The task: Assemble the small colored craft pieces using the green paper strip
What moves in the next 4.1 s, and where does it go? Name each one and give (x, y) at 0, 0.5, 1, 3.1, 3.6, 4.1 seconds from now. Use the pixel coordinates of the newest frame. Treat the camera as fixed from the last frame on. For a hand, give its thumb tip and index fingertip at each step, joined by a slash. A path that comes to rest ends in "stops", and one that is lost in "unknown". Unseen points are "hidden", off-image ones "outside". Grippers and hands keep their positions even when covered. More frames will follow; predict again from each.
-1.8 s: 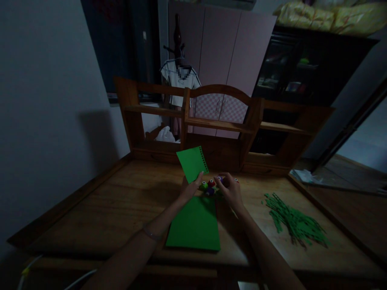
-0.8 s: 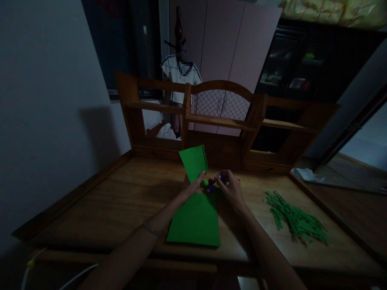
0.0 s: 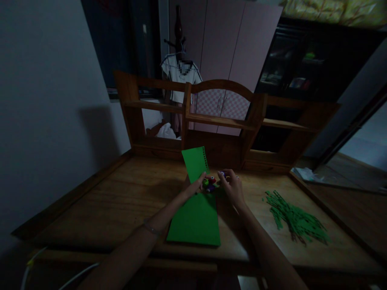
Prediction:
red craft punch: (212, 180) (212, 180) (212, 180) hidden hidden (220, 170)
right hand: (221, 175)/(222, 174) (221, 175)/(220, 174) (223, 175)/(221, 174) (215, 184)/(211, 181) (215, 183)/(211, 177) (224, 172)/(220, 169)

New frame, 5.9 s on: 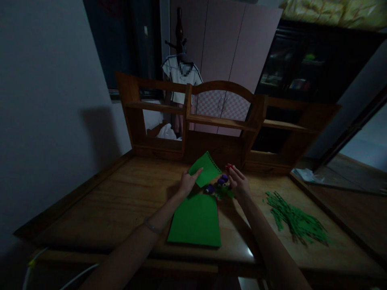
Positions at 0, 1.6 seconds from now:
red craft punch: (228, 168) (221, 173)
left hand: (202, 170)/(200, 170) (208, 174)/(209, 175)
right hand: (231, 173)/(230, 167) (220, 177)/(221, 172)

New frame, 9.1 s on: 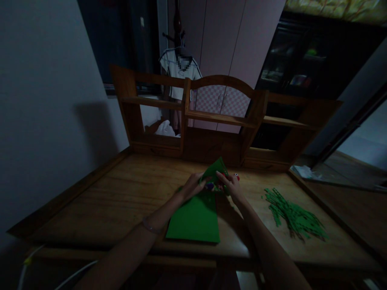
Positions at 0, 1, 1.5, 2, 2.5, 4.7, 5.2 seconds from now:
right hand: (219, 174)/(220, 184) (218, 174)/(220, 184) (220, 173)/(220, 181) (219, 174)/(217, 176) (218, 174)/(223, 173) (216, 176)/(217, 176) (217, 176)/(216, 176)

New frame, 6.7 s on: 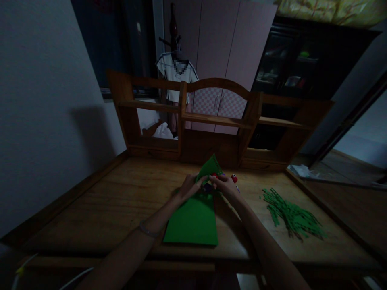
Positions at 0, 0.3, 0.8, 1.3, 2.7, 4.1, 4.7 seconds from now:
right hand: (213, 178)/(214, 185) (213, 178)/(213, 184) (212, 178)/(214, 184) (214, 178)/(215, 183) (213, 175)/(211, 179) (211, 179)/(211, 178) (212, 178)/(212, 176)

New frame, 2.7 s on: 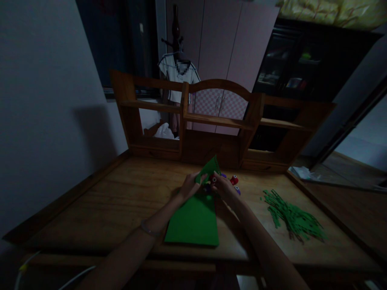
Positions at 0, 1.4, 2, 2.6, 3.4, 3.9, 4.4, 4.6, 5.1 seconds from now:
red craft punch: (214, 179) (214, 177) (214, 176) (214, 176) (217, 175) (219, 174) stops
right hand: (215, 175)/(212, 180) (213, 179)/(213, 178) (213, 178)/(213, 176) (214, 179)/(215, 176) (219, 174)/(217, 174) (223, 172)/(221, 172) (225, 171)/(222, 171) stops

